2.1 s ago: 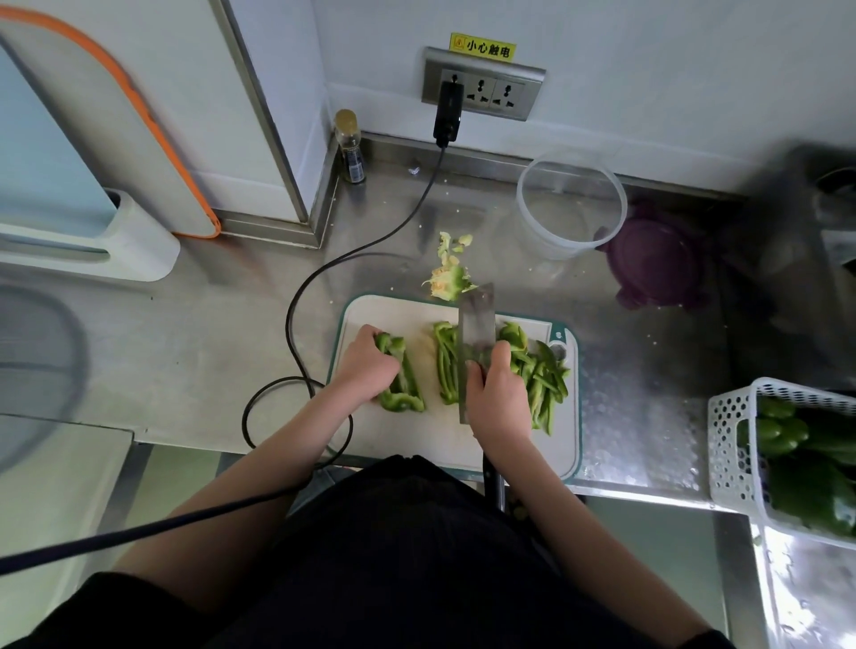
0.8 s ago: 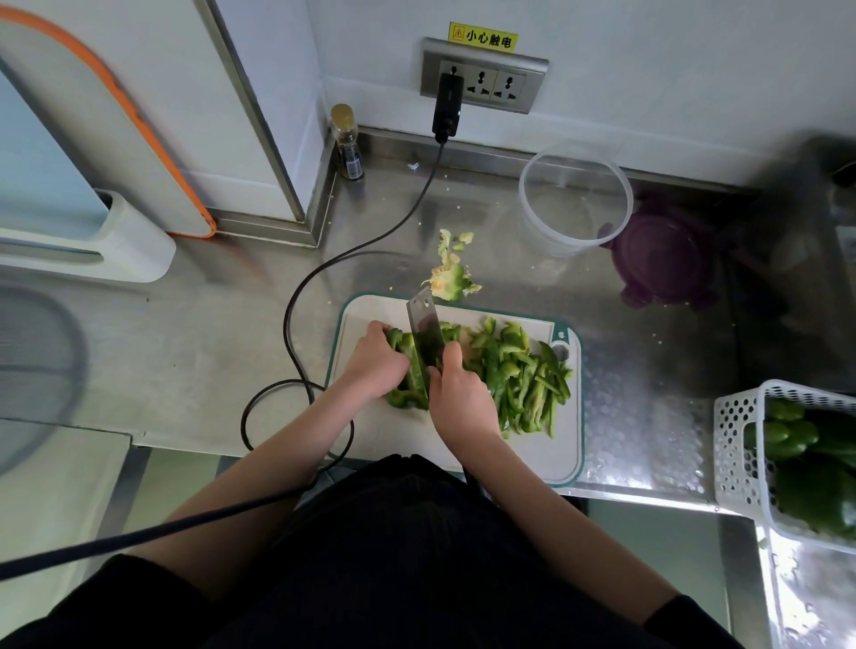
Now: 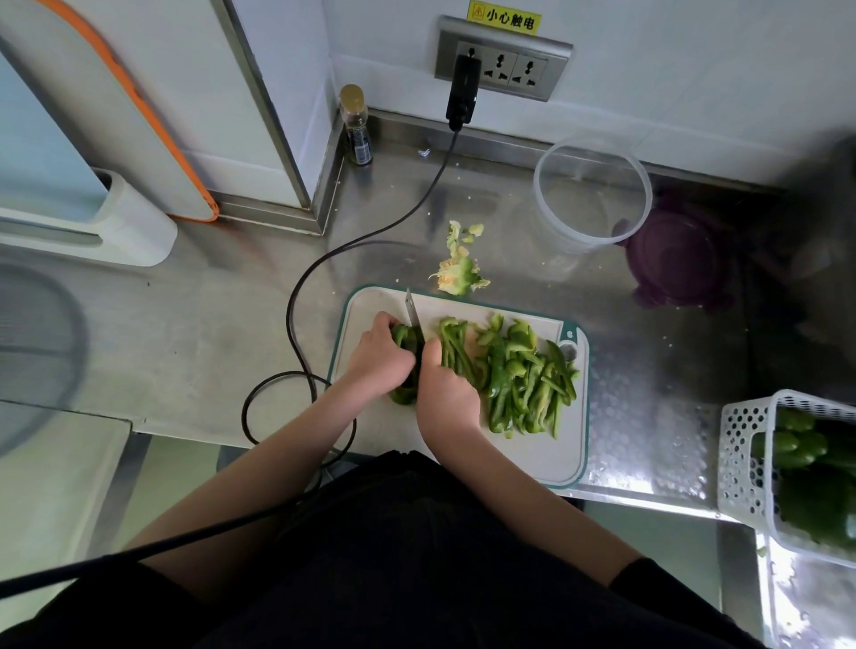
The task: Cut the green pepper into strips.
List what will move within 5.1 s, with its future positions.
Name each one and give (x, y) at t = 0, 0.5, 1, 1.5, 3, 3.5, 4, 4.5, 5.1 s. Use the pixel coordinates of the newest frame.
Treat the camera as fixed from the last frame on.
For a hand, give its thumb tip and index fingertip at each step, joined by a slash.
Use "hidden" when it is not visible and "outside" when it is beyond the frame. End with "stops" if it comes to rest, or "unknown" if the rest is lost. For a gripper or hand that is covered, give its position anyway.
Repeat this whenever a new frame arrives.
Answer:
steel cleaver with black handle: (417, 337) (419, 334) (508, 345) (439, 341) (428, 332) (502, 343) (457, 345) (445, 348) (435, 341)
green pepper piece: (405, 363) (404, 370) (412, 370) (412, 367) (407, 370) (423, 370) stops
left hand: (402, 353)/(402, 328) (397, 361)/(397, 336) (403, 358)/(404, 333) (401, 350)/(409, 329) (398, 362)/(403, 331) (417, 363)/(422, 333) (411, 352)/(409, 325) (407, 358)/(405, 330) (405, 356)/(402, 332)
right hand: (442, 383)/(435, 349) (446, 378)/(439, 345) (506, 361)/(513, 358) (444, 363)/(455, 357) (443, 361)/(449, 337) (503, 353)/(510, 343) (462, 357)/(471, 361) (450, 367)/(464, 354) (452, 382)/(454, 346)

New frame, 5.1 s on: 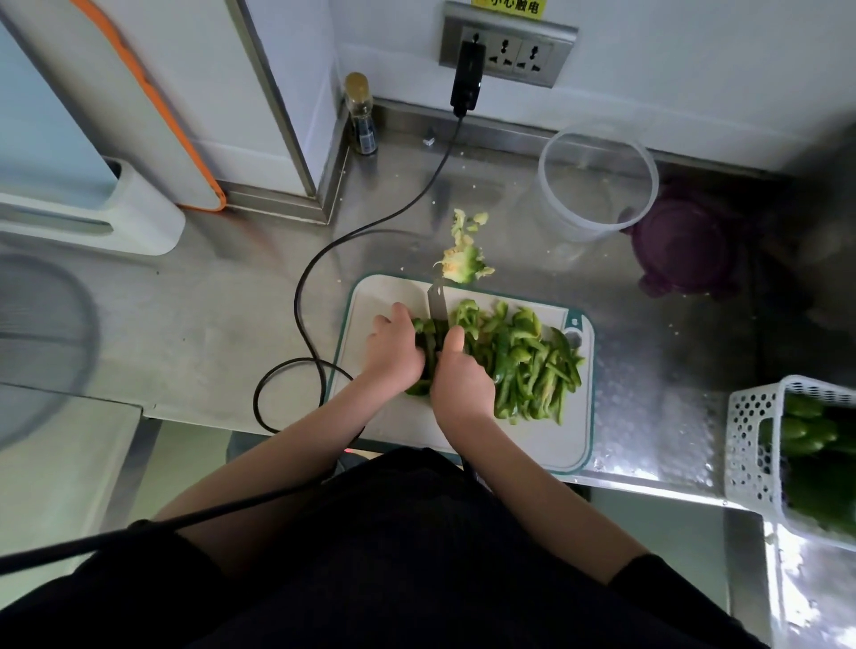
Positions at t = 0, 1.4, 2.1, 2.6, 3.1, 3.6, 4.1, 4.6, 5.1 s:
steel cleaver with black handle: (440, 328) (466, 332) (440, 334) (436, 327) (435, 326) (428, 326) (421, 321) (425, 336) (419, 339)
green pepper piece: (425, 356) (405, 355) (416, 360) (416, 359) (416, 358) (413, 357) (410, 357) (412, 361) (409, 365)
left hand: (410, 343)/(406, 320) (396, 340)/(384, 315) (402, 341)/(393, 319) (400, 342)/(391, 321) (399, 340)/(388, 320) (400, 341)/(390, 321) (399, 339)/(388, 321) (397, 344)/(383, 322) (398, 355)/(379, 326)
right hand: (457, 368)/(458, 333) (477, 360)/(482, 341) (443, 351)/(452, 353) (438, 354)/(448, 354) (437, 352)/(448, 351) (445, 370)/(445, 348) (449, 366)/(439, 338) (452, 382)/(445, 348) (460, 390)/(444, 353)

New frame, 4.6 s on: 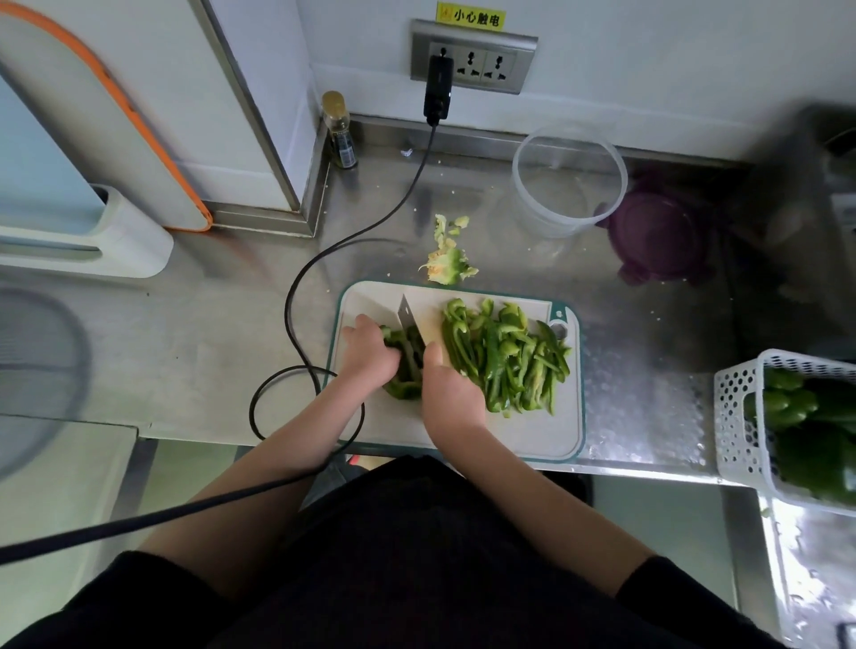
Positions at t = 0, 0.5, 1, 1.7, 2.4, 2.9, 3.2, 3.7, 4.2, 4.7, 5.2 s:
steel cleaver with black handle: (415, 337) (409, 340) (455, 331) (443, 330) (425, 323) (419, 319) (425, 334) (419, 327) (464, 332) (429, 334) (422, 329)
green pepper piece: (404, 364) (401, 368) (396, 355) (414, 355) (415, 353) (414, 350) (416, 353) (393, 368) (404, 351) stops
left hand: (388, 348)/(373, 327) (390, 358)/(370, 332) (387, 343)/(371, 319) (403, 337)/(388, 324) (407, 341)/(394, 324) (412, 338)/(394, 321) (405, 342)/(387, 317) (386, 355)/(372, 334) (399, 335)/(378, 318) (399, 338)/(385, 323) (397, 338)/(385, 323)
right hand: (444, 380)/(435, 348) (452, 387)/(435, 352) (472, 365)/(472, 340) (448, 348)/(460, 346) (453, 373)/(444, 344) (448, 364)/(437, 328) (457, 386)/(449, 337) (455, 373)/(443, 335) (467, 341)/(477, 347) (434, 348)/(445, 349) (437, 359)/(443, 331)

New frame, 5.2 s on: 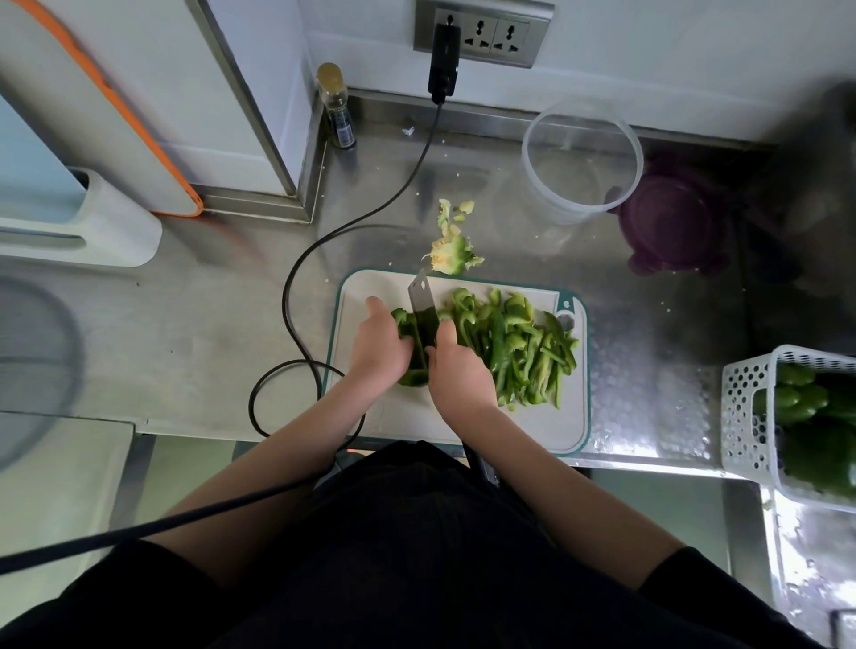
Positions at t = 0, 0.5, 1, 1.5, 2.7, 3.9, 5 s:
steel cleaver with black handle: (425, 322) (419, 318) (408, 320) (451, 319) (416, 320) (398, 320) (422, 322)
green pepper piece: (411, 348) (404, 347) (395, 339) (397, 347) stops
left hand: (400, 332)/(388, 316) (398, 330)/(383, 315) (393, 326)/(372, 308) (393, 333)/(375, 322) (391, 325)/(372, 311) (395, 335)/(376, 324) (388, 322)/(379, 317)
right hand: (441, 354)/(447, 324) (445, 362)/(445, 326) (448, 362)/(433, 328) (467, 347)/(469, 329) (421, 339)/(433, 331) (438, 370)/(422, 336) (427, 335)/(439, 334)

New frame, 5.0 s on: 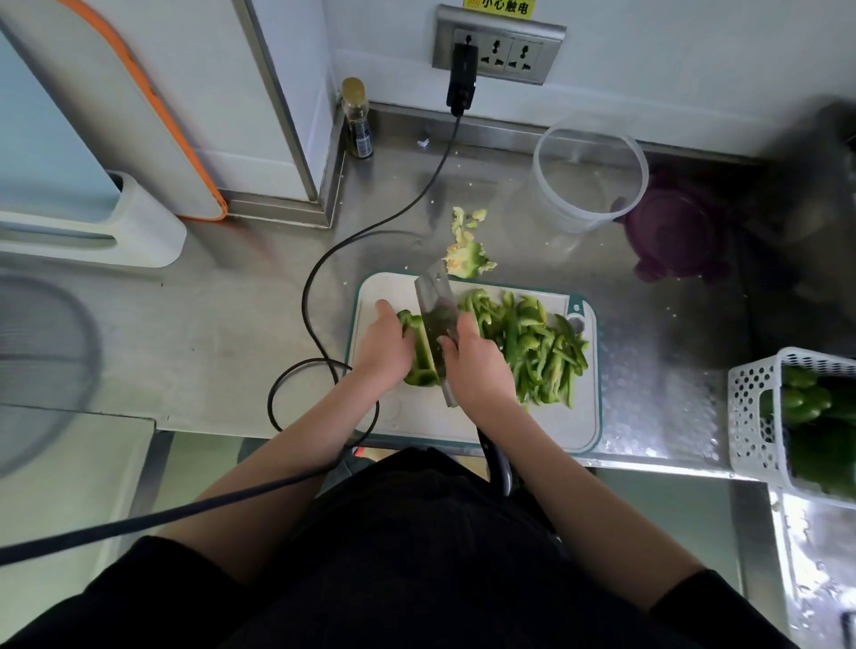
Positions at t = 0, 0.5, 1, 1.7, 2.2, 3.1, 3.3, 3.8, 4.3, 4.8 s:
steel cleaver with black handle: (440, 321) (429, 313) (460, 307) (420, 317) (408, 304) (463, 320) (442, 322) (422, 314) (412, 318) (481, 309)
left hand: (406, 323)/(397, 318) (409, 323)/(396, 316) (408, 323)/(397, 318) (403, 324)/(391, 318) (403, 327)/(389, 325) (407, 327)/(394, 335) (405, 329)/(393, 339) (409, 329)/(402, 333) (400, 330)/(394, 335) (404, 334)/(389, 344)
right hand: (445, 334)/(456, 334) (453, 349)/(451, 332) (465, 318)/(474, 326) (441, 353)/(441, 340) (433, 343)/(426, 322) (470, 336)/(478, 339) (448, 338)/(459, 338) (454, 361)/(443, 331) (456, 365)/(434, 330) (483, 311)/(490, 308)

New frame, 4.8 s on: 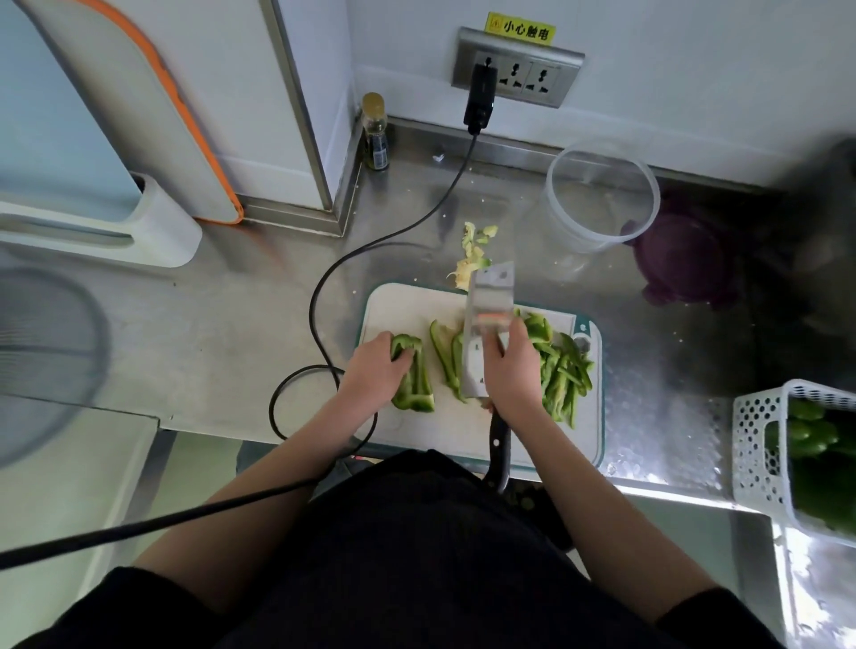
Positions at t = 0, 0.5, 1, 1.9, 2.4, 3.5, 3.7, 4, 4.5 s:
steel cleaver with black handle: (488, 325) (503, 334) (461, 341) (458, 333) (446, 337) (428, 327) (424, 318) (424, 314) (467, 328)
green pepper piece: (412, 373) (417, 369) (412, 369) (404, 354) (406, 360) (415, 354) (414, 354) (404, 363) (421, 359)
left hand: (410, 345)/(394, 355) (418, 362)/(415, 325) (427, 373)/(396, 339) (400, 330)/(394, 321) (404, 341)/(398, 336) (413, 351)/(405, 352) (413, 353)/(406, 356) (401, 353)/(393, 356) (415, 343)/(407, 344)
right hand: (490, 327)/(497, 324) (502, 339)/(513, 331) (467, 353)/(475, 353) (469, 358)/(476, 356) (453, 353)/(460, 357) (447, 374)/(443, 356) (444, 368)/(439, 346) (443, 346)/(440, 330) (472, 340)/(483, 329)

